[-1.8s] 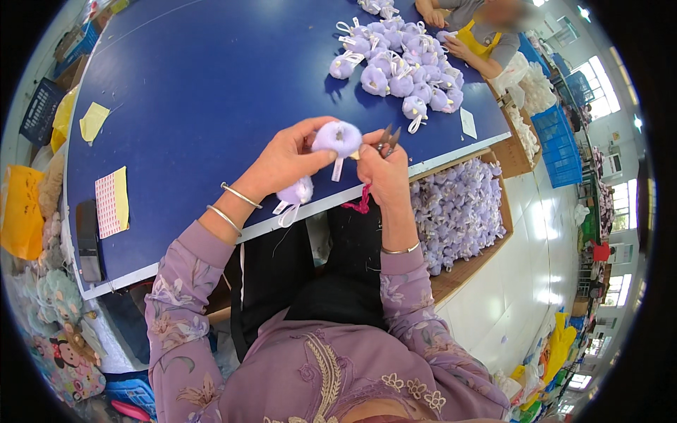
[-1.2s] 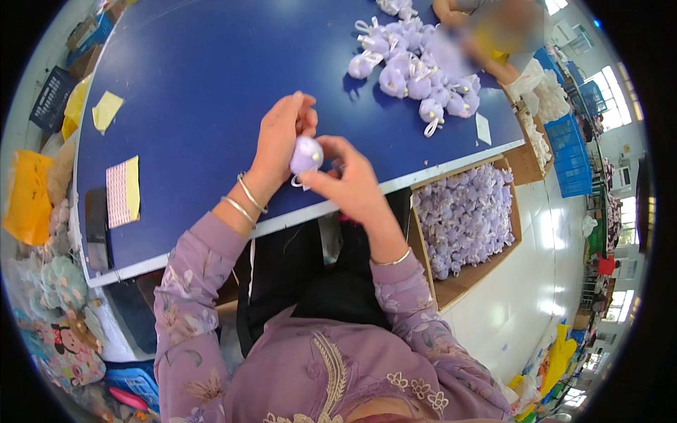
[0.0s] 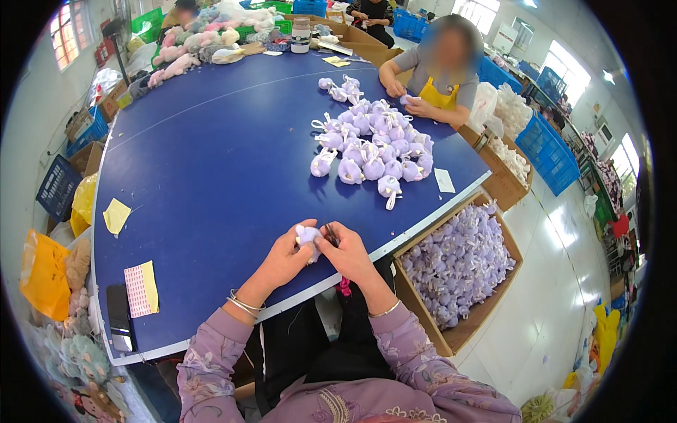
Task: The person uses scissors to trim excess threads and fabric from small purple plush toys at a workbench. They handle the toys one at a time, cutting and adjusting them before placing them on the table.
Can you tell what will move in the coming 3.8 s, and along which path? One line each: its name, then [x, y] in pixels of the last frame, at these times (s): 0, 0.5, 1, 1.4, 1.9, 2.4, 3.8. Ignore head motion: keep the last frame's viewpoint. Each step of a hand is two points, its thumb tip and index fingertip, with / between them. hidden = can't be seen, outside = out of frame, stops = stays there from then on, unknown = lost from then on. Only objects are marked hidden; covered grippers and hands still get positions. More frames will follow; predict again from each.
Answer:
small thread scissors with pink cord: [331, 236] [335, 237] [339, 236] [342, 235] [346, 234] [355, 234] [372, 180]
purple plush toy: [308, 237] [311, 241] [311, 235] [307, 234] [314, 234] [321, 235] [323, 202]
purple plush toy: [322, 164] [322, 164] [322, 164] [322, 164] [322, 164] [322, 164] [316, 179]
left hand: [308, 243]/[313, 226] [307, 237]/[315, 227] [306, 237]/[310, 222] [301, 232]/[307, 222] [308, 233]/[310, 225] [314, 234]/[316, 226] [328, 188]/[319, 170]
right hand: [317, 238]/[321, 239] [317, 241]/[325, 236] [311, 250]/[313, 227] [320, 245]/[310, 224] [331, 243]/[317, 227] [339, 243]/[325, 223] [358, 179]/[360, 175]

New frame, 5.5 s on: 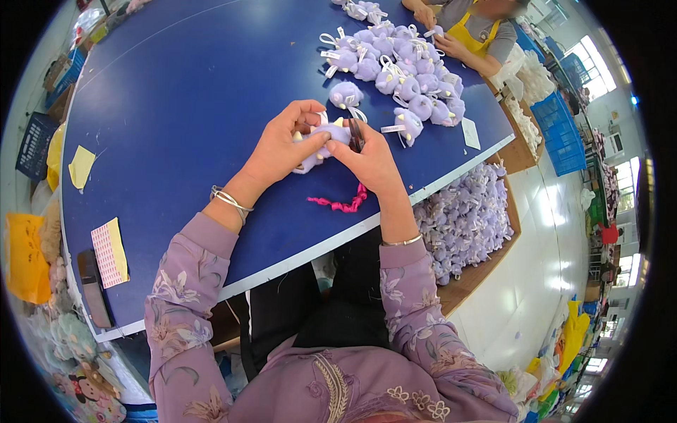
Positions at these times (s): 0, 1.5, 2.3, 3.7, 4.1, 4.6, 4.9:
small thread scissors with pink cord: [355, 135] [373, 130] [366, 130] [366, 136] [363, 140] [371, 137] [376, 137]
purple plush toy: [329, 135] [325, 121] [325, 125] [338, 130] [335, 132] [329, 138] [335, 137]
left hand: [324, 138]/[320, 110] [326, 123]/[322, 113] [332, 134]/[334, 111] [337, 144]/[341, 119] [335, 146]/[345, 115] [324, 147]/[341, 123] [328, 137]/[339, 110]
right hand: [330, 143]/[335, 129] [343, 131]/[348, 130] [341, 134]/[340, 138] [342, 141]/[348, 128] [340, 144]/[347, 121] [348, 138]/[352, 139] [362, 138]/[361, 136]

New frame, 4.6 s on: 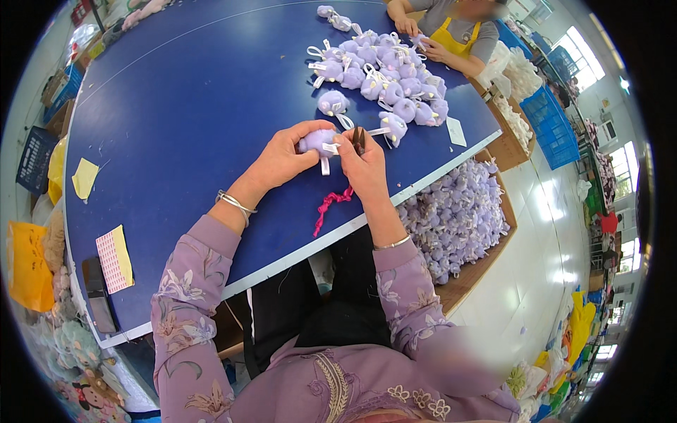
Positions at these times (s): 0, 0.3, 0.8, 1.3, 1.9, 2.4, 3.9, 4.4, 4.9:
small thread scissors with pink cord: [359, 141] [363, 141] [357, 148] [350, 156] [425, 150] [355, 150] [454, 157] [344, 121] [367, 130]
purple plush toy: [392, 128] [392, 128] [395, 125] [331, 149] [328, 144] [329, 146] [550, 162] hidden hidden
purple plush toy: [332, 103] [332, 103] [332, 103] [332, 103] [332, 103] [332, 103] [332, 103] [322, 114] [325, 149]
left hand: [315, 153]/[330, 130] [318, 143]/[327, 118] [321, 138]/[329, 124] [330, 159]/[335, 132] [326, 157]/[335, 129] [327, 159]/[336, 136] [315, 126]/[320, 110] [308, 138]/[303, 97] [330, 165]/[333, 136]
right hand: [337, 143]/[341, 144] [350, 142]/[349, 141] [387, 131]/[400, 116] [325, 164]/[341, 136] [395, 140]/[390, 150] [340, 152]/[342, 154] [454, 135]/[441, 123] [334, 123]/[336, 129] [351, 124]/[344, 139]

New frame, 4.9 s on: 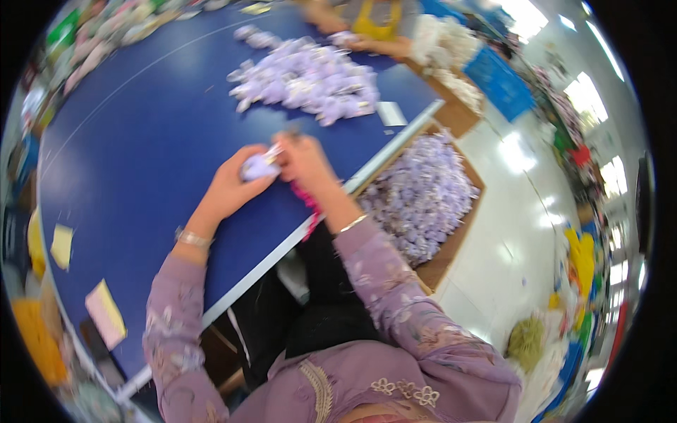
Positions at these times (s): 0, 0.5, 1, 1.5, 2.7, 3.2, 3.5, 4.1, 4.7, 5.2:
small thread scissors with pink cord: [294, 137] [291, 140] [284, 145] [289, 143] [289, 157] [288, 155] [287, 154] [296, 158] [304, 152] [296, 154]
purple plush toy: [259, 167] [260, 161] [251, 146] [270, 144] [274, 158] [272, 164] [272, 161] [277, 166] [279, 163] [274, 166]
left hand: [268, 180]/[264, 153] [268, 174]/[264, 144] [253, 158]/[245, 139] [262, 158]/[261, 154] [260, 173]/[248, 179] [260, 175]/[252, 182] [259, 173]/[250, 181] [263, 173]/[255, 178] [271, 171]/[267, 167] [272, 171]/[266, 169]
right hand: [277, 136]/[275, 152] [274, 143]/[272, 145] [263, 157]/[266, 146] [271, 151]/[271, 142] [270, 169]/[275, 162] [261, 167]/[270, 159] [267, 173]/[271, 161] [279, 167]/[271, 158] [285, 153]/[272, 152] [281, 162]/[272, 153]

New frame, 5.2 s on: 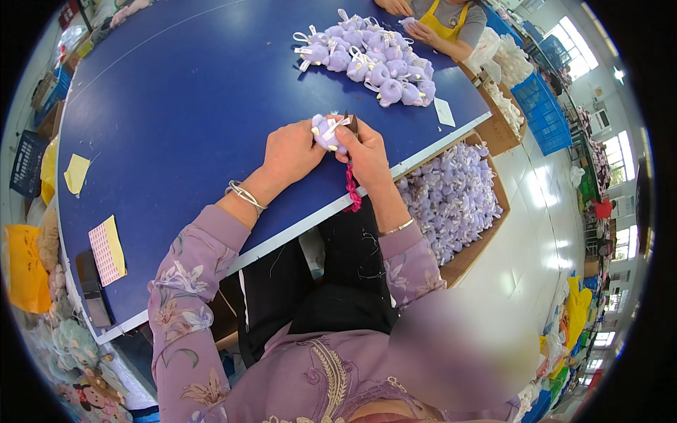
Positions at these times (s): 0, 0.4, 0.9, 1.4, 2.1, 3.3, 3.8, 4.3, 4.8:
small thread scissors with pink cord: [352, 126] [349, 147] [449, 145] [403, 132] [403, 126] [340, 117] [336, 121] [353, 113] [349, 111]
purple plush toy: [328, 132] [321, 117] [466, 119] hidden hidden hidden hidden hidden hidden
bunch of purple plush toys: [315, 53] [315, 53] [315, 53] [315, 53] [308, 95] [284, 133] [283, 131] [280, 129] [277, 127]
left hand: [323, 138]/[316, 134] [316, 126]/[321, 125] [324, 138]/[322, 138] [339, 82]/[323, 42] [328, 104]/[318, 91] [293, 118]/[302, 98] [290, 117]/[304, 108] [287, 112]/[299, 109] [281, 105]/[296, 104]
right hand: [336, 130]/[328, 119] [327, 147]/[334, 126] [463, 128]/[435, 102] [386, 127]/[383, 133] [388, 122]/[384, 127] [311, 125]/[320, 106] [312, 126]/[316, 116] [334, 110]/[329, 116] [333, 111]/[327, 122]

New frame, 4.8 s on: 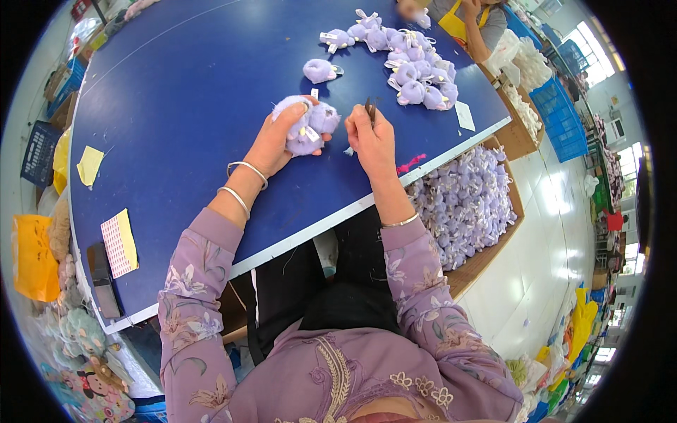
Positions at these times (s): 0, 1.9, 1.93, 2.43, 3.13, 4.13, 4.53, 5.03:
small thread scissors with pink cord: [370, 112] [475, 143] [475, 146] [350, 127] [385, 126] [371, 137] [366, 137] [362, 138]
purple plush toy: [324, 117] [521, 134] [541, 148] hidden hidden hidden hidden hidden
bunch of purple plush toys: [297, 125] [318, 123] [318, 124] [320, 127] [329, 128] [332, 134] [333, 137] [331, 139]
left hand: [302, 104]/[317, 103] [331, 130]/[331, 112] [333, 131]/[331, 113] [336, 138]/[331, 106] [339, 145]/[335, 108] [328, 143]/[336, 112] [326, 135]/[336, 118] [316, 135]/[337, 120]
right hand: [354, 111]/[348, 121] [420, 117]/[403, 103] [424, 118]/[407, 102] [330, 123]/[336, 119] [362, 125]/[361, 135] [350, 140]/[352, 142] [346, 140]/[349, 147] [348, 143]/[348, 152]

